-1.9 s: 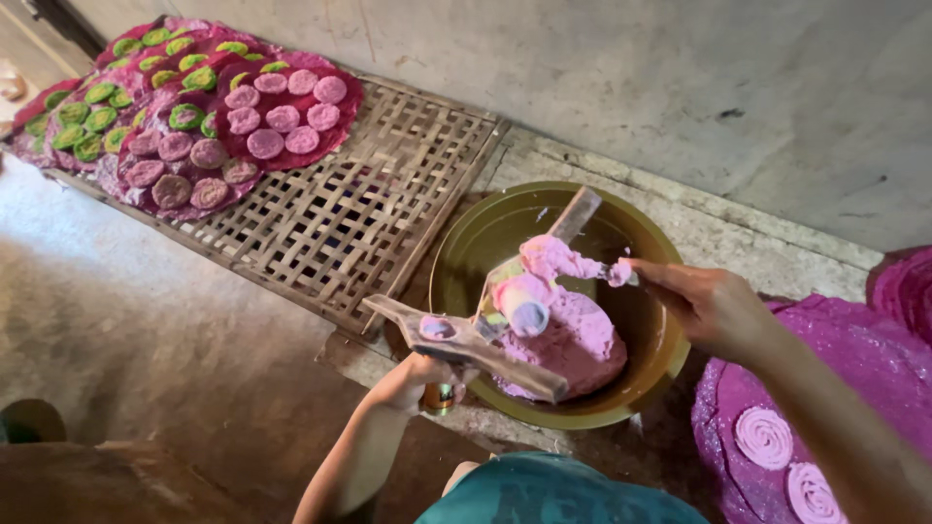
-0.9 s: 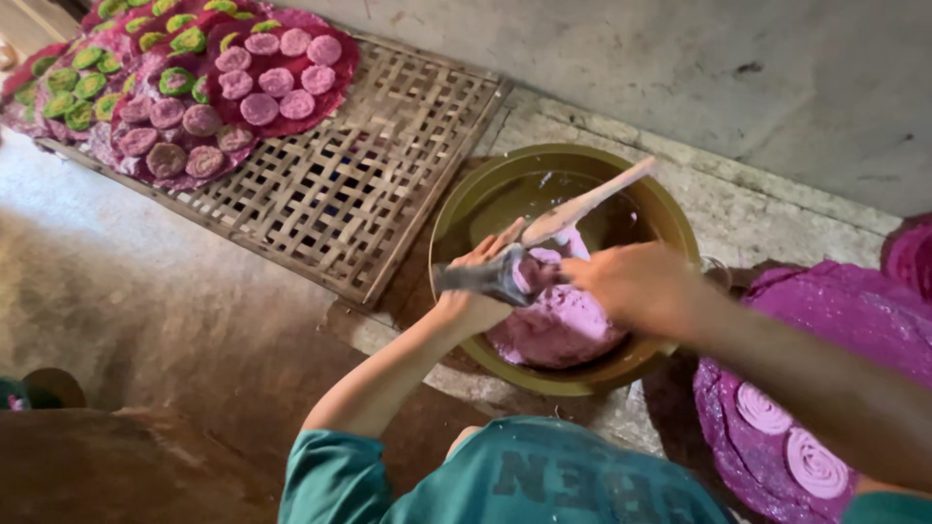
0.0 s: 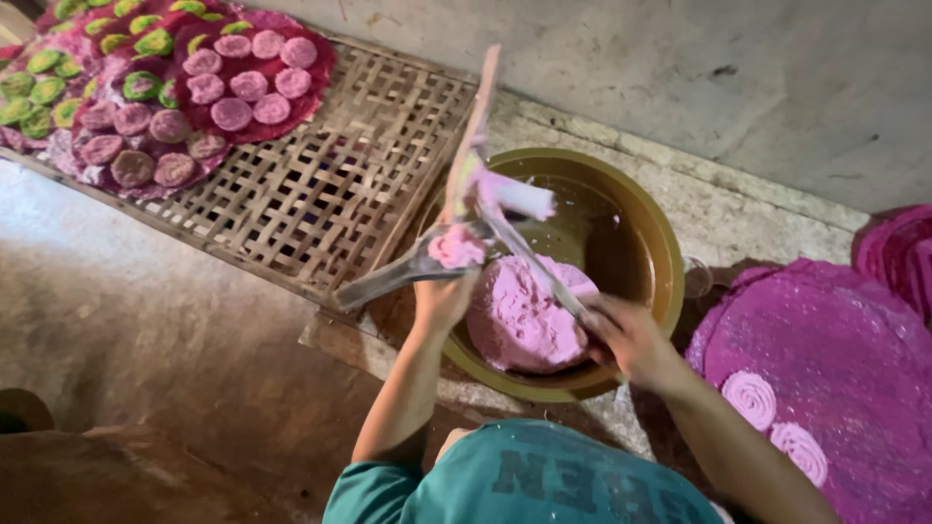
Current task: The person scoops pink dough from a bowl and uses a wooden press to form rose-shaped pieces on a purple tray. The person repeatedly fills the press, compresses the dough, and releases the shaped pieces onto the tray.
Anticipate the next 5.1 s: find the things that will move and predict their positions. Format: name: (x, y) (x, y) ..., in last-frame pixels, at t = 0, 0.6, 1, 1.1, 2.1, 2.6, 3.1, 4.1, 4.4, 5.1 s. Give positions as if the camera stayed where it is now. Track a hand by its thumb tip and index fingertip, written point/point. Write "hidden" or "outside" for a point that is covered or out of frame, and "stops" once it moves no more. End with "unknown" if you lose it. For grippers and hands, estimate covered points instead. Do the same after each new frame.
wooden dough press with orange nozzle: (457, 236) (465, 233) (477, 234) (481, 232) (493, 275) (549, 287) (663, 458) outside outside (888, 478)
long metal dough knife: (539, 269) (522, 259) (556, 253) (540, 264) (534, 289) (513, 306) (491, 323) stops
round purple mesh tray: (815, 378) (815, 378) (815, 378) (815, 378) (815, 378) (815, 378) (815, 378) (774, 409) (776, 427) (808, 445)
left hand: (476, 251)/(474, 234) (493, 255)/(450, 201) (494, 259)/(483, 227) (500, 255)/(484, 221) (502, 299)/(496, 255) (530, 332)/(538, 307) (647, 473)/(659, 449) (705, 329)/(708, 336) (674, 383)/(668, 375) (834, 331)/(901, 335)
right hand: (583, 316)/(570, 318) (568, 308)/(565, 282) (585, 282)/(574, 255) (566, 296)/(558, 267) (579, 330)/(568, 307) (616, 294)/(608, 216) (715, 507)/(750, 483) outside outside outside

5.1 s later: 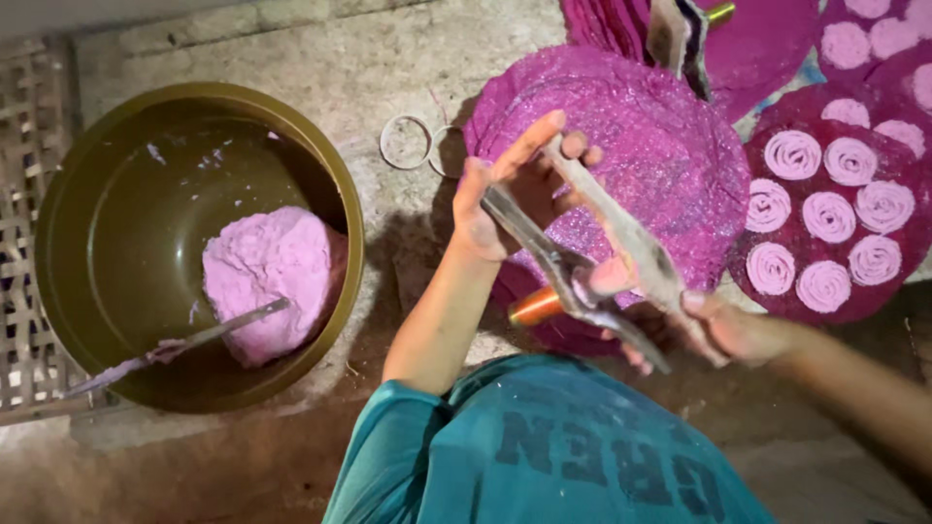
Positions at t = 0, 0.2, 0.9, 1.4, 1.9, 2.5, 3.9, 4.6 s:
wooden dough press with orange nozzle: (604, 274) (598, 233) (579, 223) (561, 218) (576, 195) (613, 193) (600, 180) (590, 278)
left hand: (477, 159)/(557, 110) (483, 144)/(513, 130) (442, 127)/(474, 134) (414, 127)/(453, 127) (434, 94)/(469, 100) (482, 100)/(516, 106) (390, 90)/(504, 46) (454, 180)/(503, 187)
right hand: (688, 291)/(630, 317) (671, 250)/(656, 289) (636, 253)/(627, 284) (622, 251)/(612, 269) (633, 225)/(625, 255) (673, 222)/(684, 269) (695, 216)/(634, 253) (660, 299)/(633, 342)

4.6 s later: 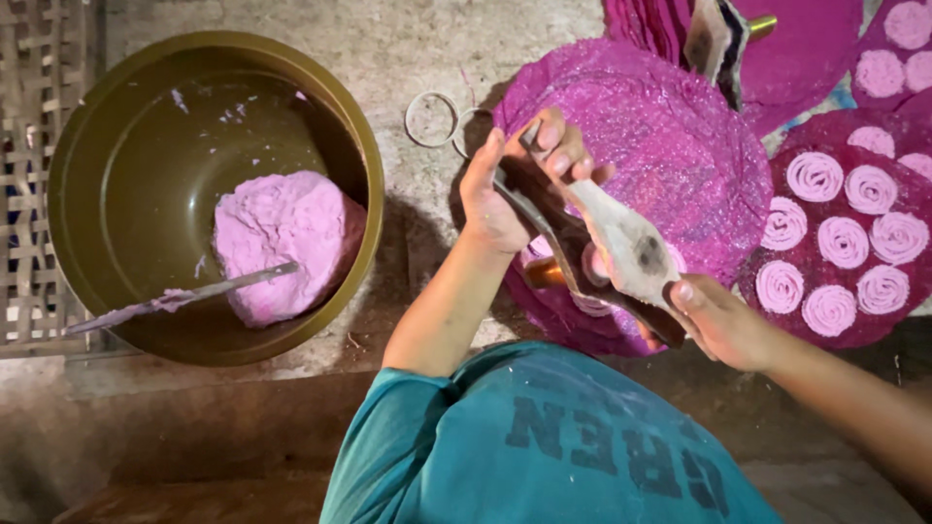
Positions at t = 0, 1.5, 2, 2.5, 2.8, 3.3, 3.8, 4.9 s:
wooden dough press with orange nozzle: (615, 252) (692, 220) (657, 173) (674, 152) (711, 149) (779, 235) (809, 268) (803, 258)
left hand: (493, 131)/(540, 144) (614, 90)/(642, 107) (581, 35)/(619, 65) (580, 175)/(595, 146) (548, 168)/(557, 143) (547, 194)/(551, 159) (526, 202)/(531, 174) (481, 221)/(490, 187)
right hand: (681, 283)/(647, 327) (748, 258)/(712, 304) (702, 215)/(666, 242) (723, 195)/(679, 227) (757, 207)/(688, 218) (807, 308)/(719, 266) (827, 350)/(743, 291) (823, 333)/(744, 290)

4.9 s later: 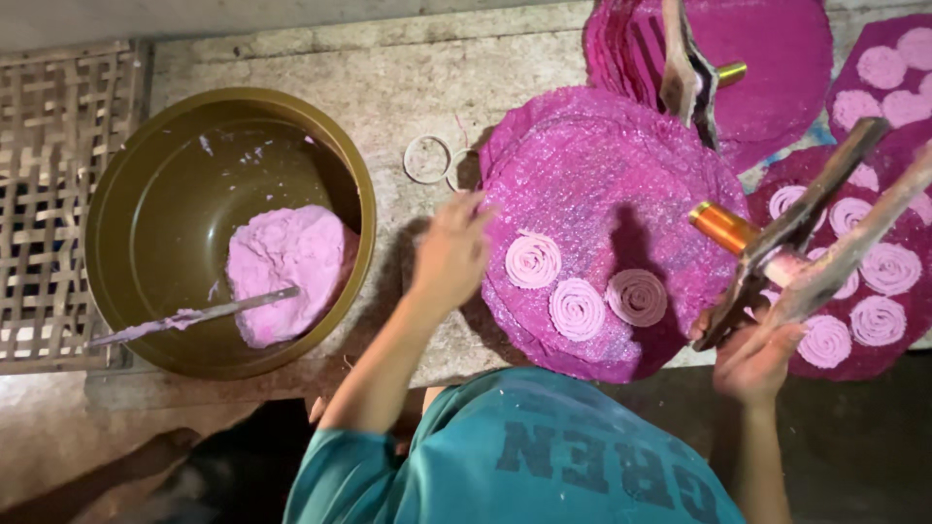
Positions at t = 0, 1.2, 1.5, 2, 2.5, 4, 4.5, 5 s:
wooden dough press with orange nozzle: (786, 265) (735, 250) (598, 246) (578, 227) (574, 226) (563, 228) (570, 226) (567, 237)
left hand: (480, 239)/(488, 208) (508, 257)/(460, 227) (471, 160)/(540, 141) (465, 140)/(497, 156) (465, 132)/(497, 150) (449, 148)/(480, 166) (452, 151)/(484, 168) (448, 159)/(478, 176)
right hand: (811, 335)/(736, 300) (774, 307)/(696, 301) (658, 260)/(637, 314) (633, 238)/(632, 281) (629, 240)/(628, 287) (607, 237)/(619, 274) (623, 235)/(621, 255) (625, 248)/(625, 278)

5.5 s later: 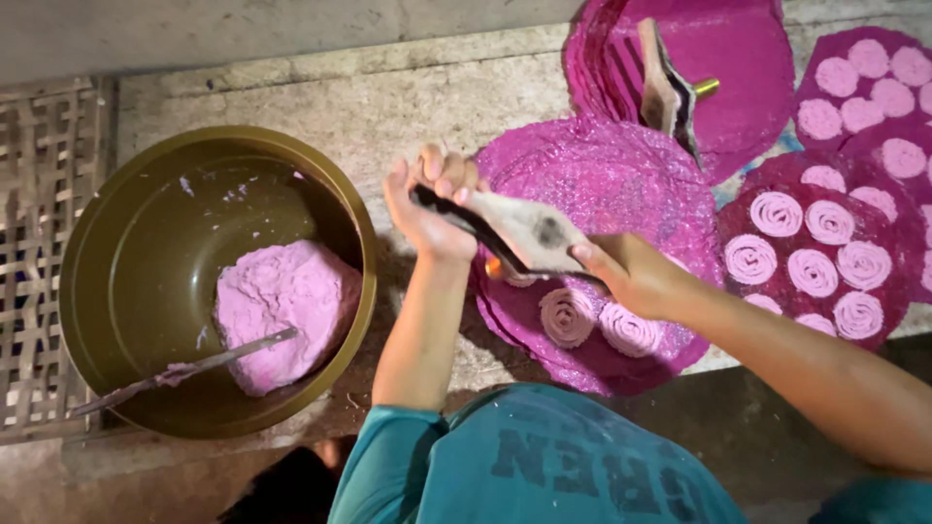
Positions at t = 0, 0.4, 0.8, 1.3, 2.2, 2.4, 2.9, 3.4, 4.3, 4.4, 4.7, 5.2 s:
wooden dough press with orange nozzle: (524, 236) (582, 223) (519, 235) (585, 225) (593, 269) (602, 264) (608, 229) (605, 212) (683, 261) (690, 262) (718, 280) (727, 285)
left hand: (398, 165)/(431, 181) (468, 153)/(490, 169) (397, 162)/(426, 178) (483, 144)/(503, 160) (484, 157)/(506, 181) (507, 155)/(525, 179) (520, 126)/(550, 143) (543, 247)/(563, 226) (509, 243)/(516, 238) (505, 242)/(511, 238) (494, 236)/(513, 230) (495, 233)/(508, 223)
right hand: (580, 246)/(571, 258) (632, 233)/(639, 262) (574, 244)/(564, 253) (635, 237)/(647, 276) (654, 288)/(652, 330) (659, 285)/(653, 325) (651, 251)/(639, 266) (648, 243)/(640, 265) (731, 319)/(667, 323) (738, 324)/(673, 327) (762, 343)/(688, 329) (765, 345)/(694, 330)

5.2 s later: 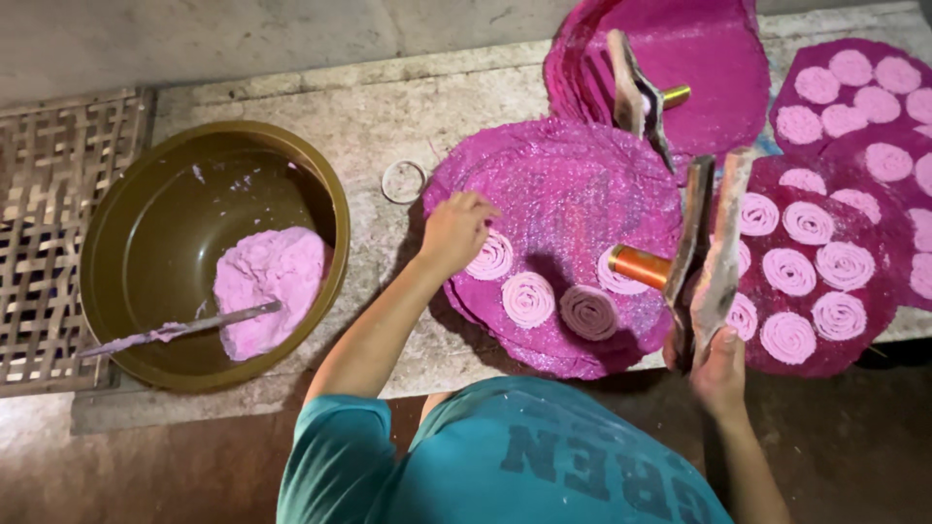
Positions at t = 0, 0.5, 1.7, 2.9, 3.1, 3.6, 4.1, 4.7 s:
wooden dough press with orange nozzle: (702, 274) (717, 271) (239, 413) (113, 269) (108, 283) (115, 284) (110, 270) (196, 253)
long metal dough knife: (184, 329) (184, 329) (184, 329) (220, 307) (227, 305) hidden hidden (137, 256)
left hand: (484, 228)/(496, 218) (481, 214)/(477, 216) (308, 396)/(332, 364) (157, 277)/(147, 270) (156, 296)/(140, 286) (149, 277)/(124, 264) (142, 266)/(110, 250) (222, 273)/(200, 233)
right hand: (736, 329)/(675, 321) (750, 337)/(685, 326) (281, 454)/(265, 375) (271, 302)/(271, 293) (272, 305)/(268, 297) (265, 257)/(277, 254) (313, 309)/(311, 307) (230, 256)/(230, 252)

